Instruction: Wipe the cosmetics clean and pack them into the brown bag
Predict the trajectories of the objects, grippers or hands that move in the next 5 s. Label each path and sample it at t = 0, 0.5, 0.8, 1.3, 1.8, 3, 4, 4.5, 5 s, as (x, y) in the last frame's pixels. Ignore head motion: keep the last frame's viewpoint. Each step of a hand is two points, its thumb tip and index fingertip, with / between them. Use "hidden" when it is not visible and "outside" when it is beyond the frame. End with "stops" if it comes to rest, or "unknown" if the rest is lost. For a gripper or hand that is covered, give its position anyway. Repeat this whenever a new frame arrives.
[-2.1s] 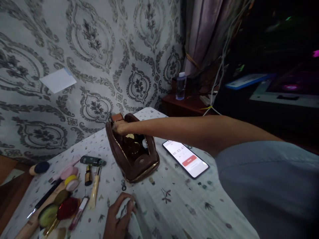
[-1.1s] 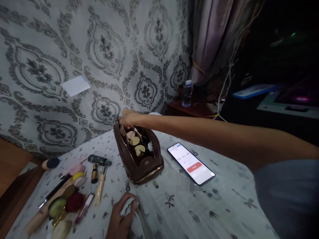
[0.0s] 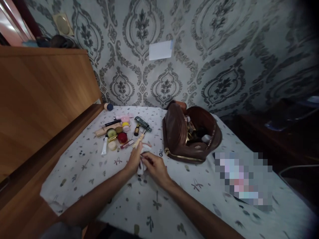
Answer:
white wipe: (142, 165) (146, 162) (144, 162) (144, 160) (131, 148) (128, 137) (140, 153) (146, 149) (138, 157)
small jar with yellow lid: (126, 126) (126, 126) (126, 126) (126, 126) (126, 126) (134, 126) (145, 147) (144, 150) (142, 153)
left hand: (141, 141)/(149, 149) (147, 147)/(149, 150) (149, 148)/(148, 154) (148, 151)/(148, 154) (130, 135)/(133, 134) (136, 127)/(132, 125) (142, 141)/(145, 137) (148, 146)/(150, 143) (142, 144)/(144, 139)
right hand: (142, 158)/(141, 160) (150, 149)/(152, 153) (149, 149)/(151, 154) (148, 150)/(150, 154) (148, 150)/(150, 155) (149, 152)/(149, 154) (145, 155)/(145, 144) (144, 154)/(142, 147) (139, 161)/(141, 147)

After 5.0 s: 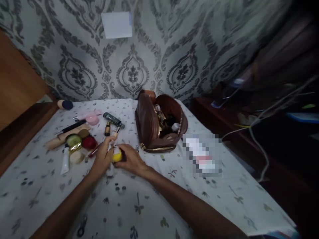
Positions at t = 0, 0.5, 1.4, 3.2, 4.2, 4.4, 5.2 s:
white wipe: (111, 163) (117, 158) (110, 161) hidden (123, 160) (122, 162) (101, 170)
small jar with yellow lid: (117, 155) (121, 153) (116, 157) (117, 166) hidden hidden (114, 180)
left hand: (113, 147)/(116, 140) (120, 157)/(120, 145) (109, 151)/(115, 143) unknown
right hand: (114, 166)/(114, 150) (119, 157)/(116, 152) (109, 164)/(114, 153) (123, 168)/(114, 161) (121, 166)/(125, 154) (120, 169)/(126, 153) (115, 176)/(113, 166)

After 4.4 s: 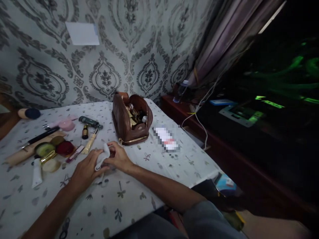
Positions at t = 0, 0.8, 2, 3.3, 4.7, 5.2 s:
white wipe: (102, 157) (81, 166) (91, 156) (117, 150) (112, 150) (107, 152)
small jar with yellow lid: hidden (95, 168) (103, 156) (121, 149) (119, 149) (115, 158)
left hand: (106, 164)/(104, 152) (79, 146)/(79, 156) (88, 151)/(90, 152) (116, 153)/(120, 138) (116, 147)/(114, 142) (105, 143)/(108, 150)
right hand: (101, 162)/(105, 148) (95, 164)/(93, 160) (107, 148)/(105, 151) (122, 143)/(118, 146) (120, 154)/(113, 150) (117, 164)/(109, 160)

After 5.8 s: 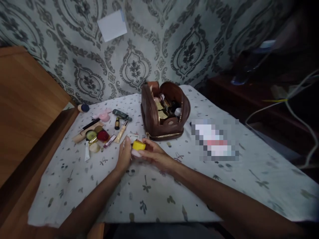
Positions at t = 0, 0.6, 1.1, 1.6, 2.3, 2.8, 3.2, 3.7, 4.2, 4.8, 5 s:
white wipe: (131, 146) (136, 149) (133, 146) (136, 152) (132, 156) (132, 156) (132, 155) (132, 155) (133, 154) (136, 155) (143, 152)
small jar with yellow lid: (138, 149) (141, 146) (140, 145) (140, 142) (140, 148) (141, 149) (140, 147) (140, 148) (140, 146) (143, 142) (157, 131)
left hand: (128, 136)/(135, 138) (143, 153)/(140, 140) (144, 152)/(137, 145) (144, 150)/(145, 146) (138, 148)/(138, 151) unknown
right hand: (139, 152)/(139, 142) (141, 145)/(140, 143) (142, 145)/(141, 141) (140, 147)/(143, 137) (144, 152)/(139, 146) (137, 160)/(139, 143) (142, 155)/(139, 141) (140, 155)/(137, 144) (138, 154)/(140, 140) (143, 149)/(143, 135) (157, 138)/(159, 122)

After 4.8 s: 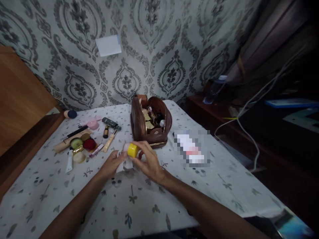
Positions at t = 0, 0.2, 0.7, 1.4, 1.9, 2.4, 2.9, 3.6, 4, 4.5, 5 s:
white wipe: (124, 163) (131, 160) (151, 148) (149, 152) (151, 151) (151, 152) (149, 153) stops
small jar with yellow lid: (132, 150) (144, 140) (159, 112) (155, 131) (154, 133) (154, 135) hidden hidden hidden hidden hidden
left hand: (128, 151)/(128, 159) (136, 148)/(138, 153) (147, 153)/(156, 136) (141, 160)/(155, 138) (145, 157)/(155, 136) (144, 157)/(155, 136) (144, 158)/(155, 139) (142, 160)/(154, 140) stops
right hand: (131, 156)/(131, 143) (144, 146)/(146, 131) (159, 116)/(157, 106) (156, 129)/(154, 130) (157, 131)/(154, 133) (157, 131)/(154, 133) (156, 132)/(154, 134) (159, 131)/(156, 137) (153, 134)/(154, 137) (148, 135)/(150, 136) (157, 132)/(158, 135)

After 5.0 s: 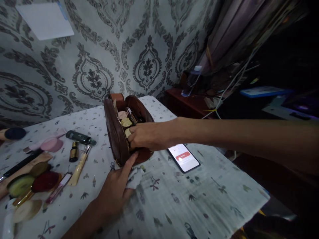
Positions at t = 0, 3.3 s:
right hand: (139, 147)/(141, 149) (152, 162)/(139, 165)

